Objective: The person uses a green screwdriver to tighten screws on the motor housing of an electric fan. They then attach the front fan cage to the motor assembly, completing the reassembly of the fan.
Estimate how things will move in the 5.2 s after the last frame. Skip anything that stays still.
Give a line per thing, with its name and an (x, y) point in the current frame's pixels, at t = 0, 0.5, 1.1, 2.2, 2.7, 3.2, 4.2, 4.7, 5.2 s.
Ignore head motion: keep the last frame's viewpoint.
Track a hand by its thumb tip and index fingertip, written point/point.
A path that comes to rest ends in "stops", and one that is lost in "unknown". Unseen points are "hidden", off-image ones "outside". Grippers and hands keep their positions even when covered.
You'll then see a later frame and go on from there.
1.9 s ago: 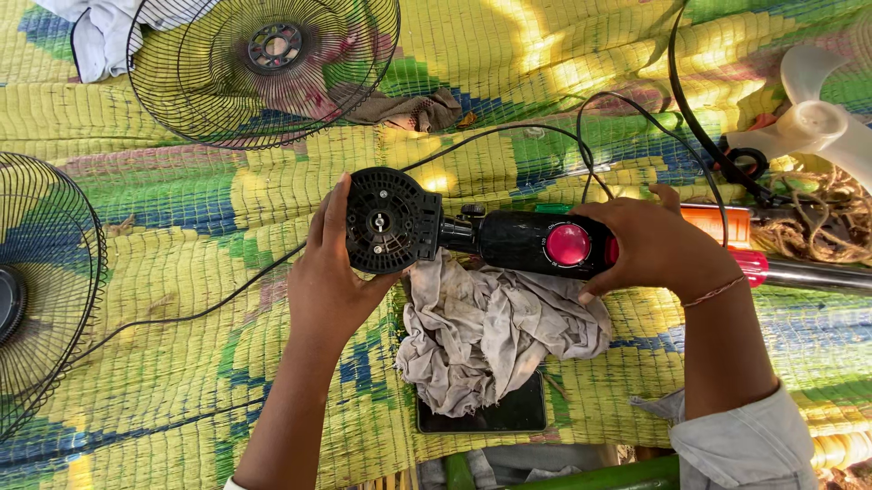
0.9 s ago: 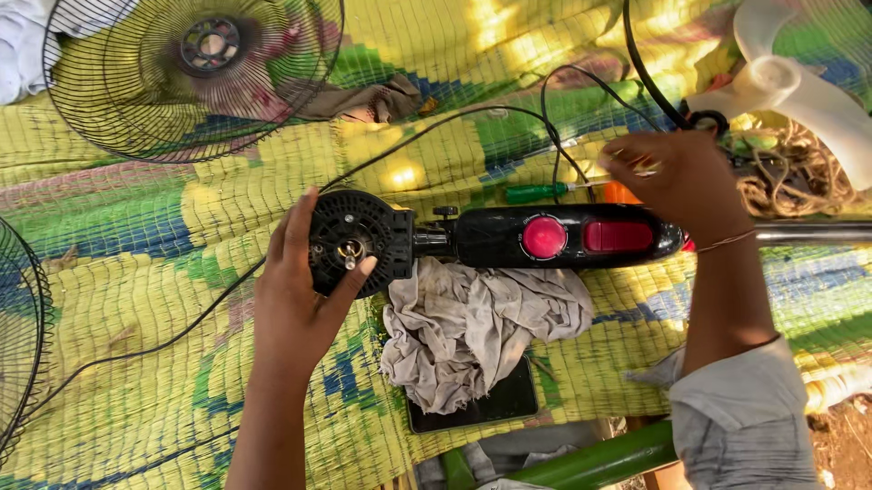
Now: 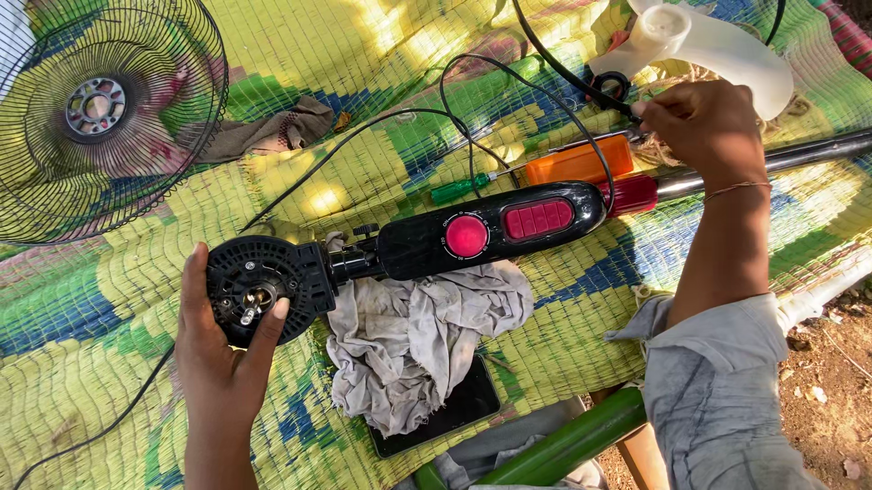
black pedestal fan body with motor: (416, 246) (415, 247) (415, 254) (399, 284) (385, 290) (398, 280) (378, 281) (328, 301) (334, 303)
green screwdriver: (477, 182) (477, 182) (477, 182) (490, 158) (542, 144) (549, 74) (329, 282) (211, 342) (211, 335)
orange plastic case: (579, 163) (577, 163) (625, 103) (569, 203) stops
left hand: (282, 303)/(198, 250) (285, 304)/(199, 250) (300, 320)/(215, 259) (296, 339)/(213, 265) (299, 350)/(202, 271) (307, 358)/(196, 267) (311, 328)/(183, 261) (301, 345)/(210, 286) (298, 344)/(209, 280)
right hand: (644, 109)/(653, 103) (588, 186)/(579, 144) (604, 95)/(603, 86) (502, 170)/(482, 144) (542, 163)/(530, 155) (561, 96)/(574, 79) (346, 305)/(352, 161) (208, 366)/(164, 334) (218, 360)/(175, 310)

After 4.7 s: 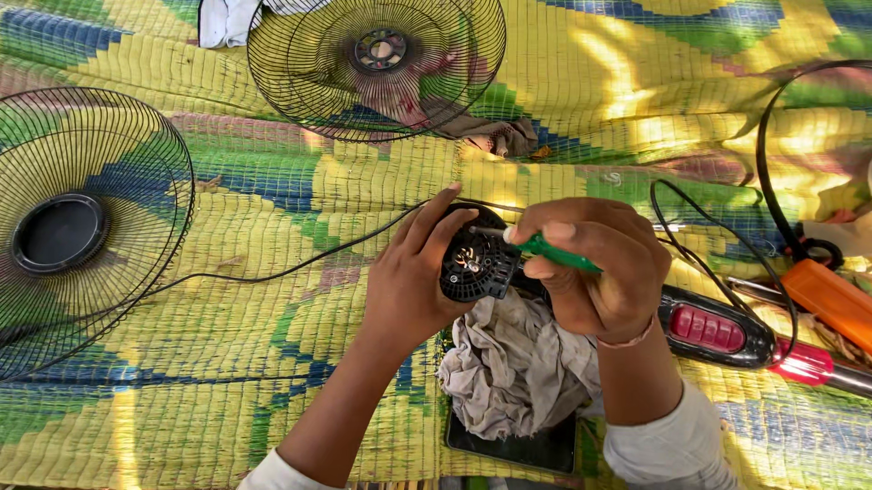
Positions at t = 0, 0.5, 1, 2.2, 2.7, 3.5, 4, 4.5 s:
black pedestal fan body with motor: (534, 275) (537, 280) (527, 278) (518, 276) (655, 305) (623, 300) (598, 294) (596, 295)
green screwdriver: (542, 246) (542, 242) (526, 250) (508, 241) (513, 241) (477, 278) (501, 209) (559, 250)
left hand: (477, 297)/(470, 214) (473, 296)/(468, 210) (474, 298)/(469, 210) (475, 291)/(448, 194) stops
right hand: (525, 262)/(555, 222) (537, 261)/(572, 211) (517, 262)/(547, 229) (515, 256)/(517, 222) (485, 264)/(513, 212) (489, 241)/(468, 235) (463, 231)/(468, 216) (458, 258)/(479, 224)

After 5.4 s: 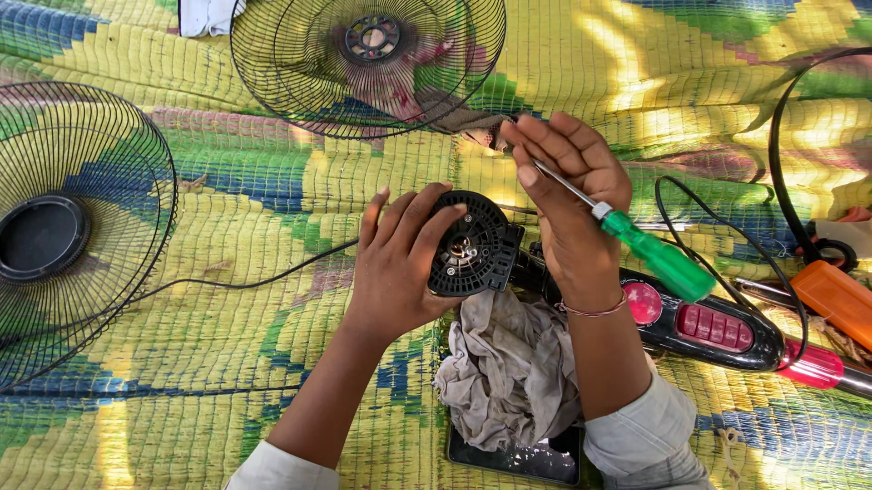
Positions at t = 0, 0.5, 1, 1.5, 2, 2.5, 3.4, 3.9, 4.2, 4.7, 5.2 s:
black pedestal fan body with motor: (548, 275) (628, 269) (600, 274) (607, 248) (611, 251) (609, 251) (603, 250) (600, 251) (610, 252) (604, 254) (600, 256)
green screwdriver: (627, 233) (650, 211) (592, 41) (594, 65) (585, 91) (589, 88) (544, 103) (557, 119) (571, 102) (552, 113) (559, 93)
left hand: (483, 285)/(462, 201) (488, 255)/(489, 111) (505, 249)/(498, 123) (507, 245)/(496, 103) (513, 246)/(499, 117) (510, 243)/(499, 120) (516, 178)/(505, 130) (502, 172)/(487, 139) (509, 163)/(496, 159) (505, 169)/(500, 155) (510, 177)/(502, 157)
right hand: (533, 172)/(551, 130) (565, 157)/(576, 119) (544, 108)/(534, 104) (546, 121)/(537, 99) (536, 133)/(528, 118) (537, 134)/(526, 127) (500, 158)/(511, 148) (506, 153)/(510, 123) (558, 147)/(531, 81) (528, 154)/(539, 119) (558, 122)/(538, 78)

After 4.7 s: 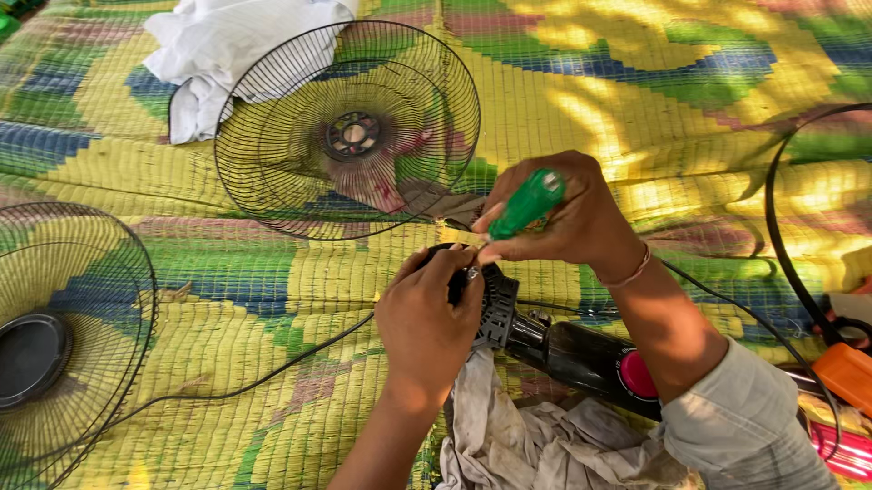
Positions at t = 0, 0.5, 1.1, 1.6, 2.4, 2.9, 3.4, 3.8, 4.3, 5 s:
green screwdriver: (512, 218) (516, 201) (524, 232) (525, 231) (516, 239) (521, 208) (516, 234) (524, 216) (544, 219) (599, 172)
left hand: (475, 268)/(469, 255) (481, 275)/(471, 257) (480, 272)/(471, 248) (479, 271)/(476, 253) (479, 268)/(479, 253) (477, 267)/(472, 245) (475, 266)/(471, 244) (470, 274)/(461, 221) (439, 253)/(436, 229) (441, 250)/(421, 246)
right hand: (493, 258)/(499, 225) (518, 230)/(494, 187) (526, 259)/(500, 226) (514, 274)/(521, 210) (530, 271)/(522, 150) (500, 220)/(548, 161) (512, 252)/(524, 203) (512, 253)/(492, 208) (480, 263)/(520, 221) (560, 163)/(553, 183)

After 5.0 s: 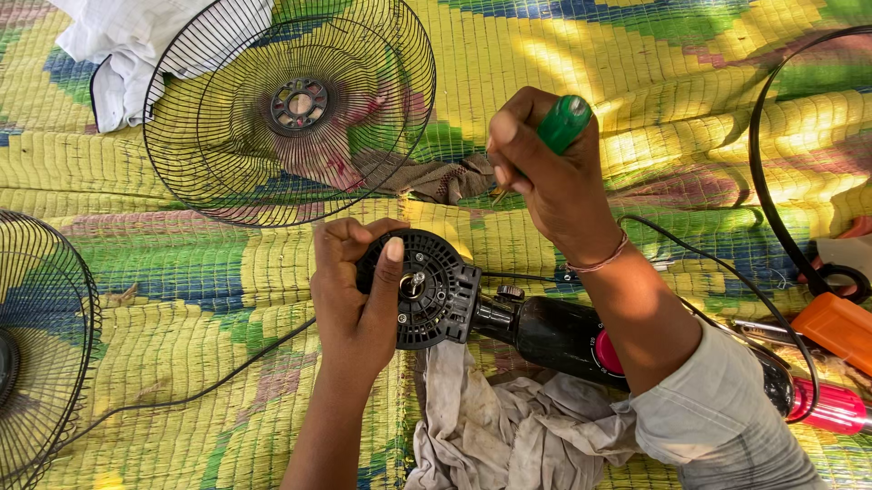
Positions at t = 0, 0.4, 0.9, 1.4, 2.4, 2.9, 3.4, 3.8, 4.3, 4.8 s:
green screwdriver: (553, 133) (522, 164) (494, 176) (526, 211) (473, 212) (440, 235) (458, 255) (474, 195) (485, 228) (427, 240)
left hand: (391, 236)/(372, 234) (402, 250)/(408, 234) (402, 258)/(399, 249) (405, 253)/(414, 246) (410, 263)/(423, 257) (394, 257)/(396, 247) (419, 272)/(426, 246) (446, 281)/(419, 246) (433, 270)/(426, 252) (440, 259)/(432, 232)
right hand: (508, 128)/(506, 151) (474, 165)/(471, 190) (461, 196)/(454, 200) (582, 162)/(514, 256) (517, 176)/(461, 268) (478, 216)/(417, 273) (441, 326)/(432, 240) (403, 249)/(517, 167) (496, 249)/(420, 264) (421, 233)/(373, 182)

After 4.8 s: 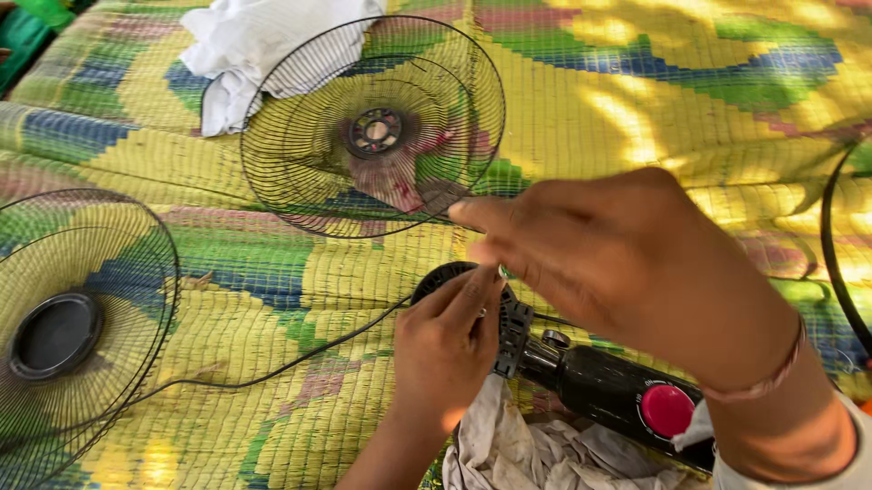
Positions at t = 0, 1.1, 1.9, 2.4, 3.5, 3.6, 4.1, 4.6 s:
black pedestal fan body with motor: (599, 387) (605, 381) (616, 380) (602, 382) (591, 414) (589, 417) (588, 401) (577, 406)
green screwdriver: (501, 271) (507, 262) (539, 267) (524, 264) (483, 286) (485, 288) (520, 285) (469, 293)
left hand: (497, 286)/(494, 259) (495, 290)/(494, 249) (494, 308)/(501, 250) (498, 296)/(494, 284) (482, 296)/(490, 270) (483, 299)/(491, 271) (486, 290)/(490, 271) (469, 287)/(474, 268)
right hand: (495, 263)/(458, 208) (590, 252)/(521, 265) (494, 312)/(550, 228) (544, 311)/(473, 265) (562, 268)/(550, 260) (543, 279)/(564, 271) (514, 271)/(562, 257) (543, 280)/(545, 259)

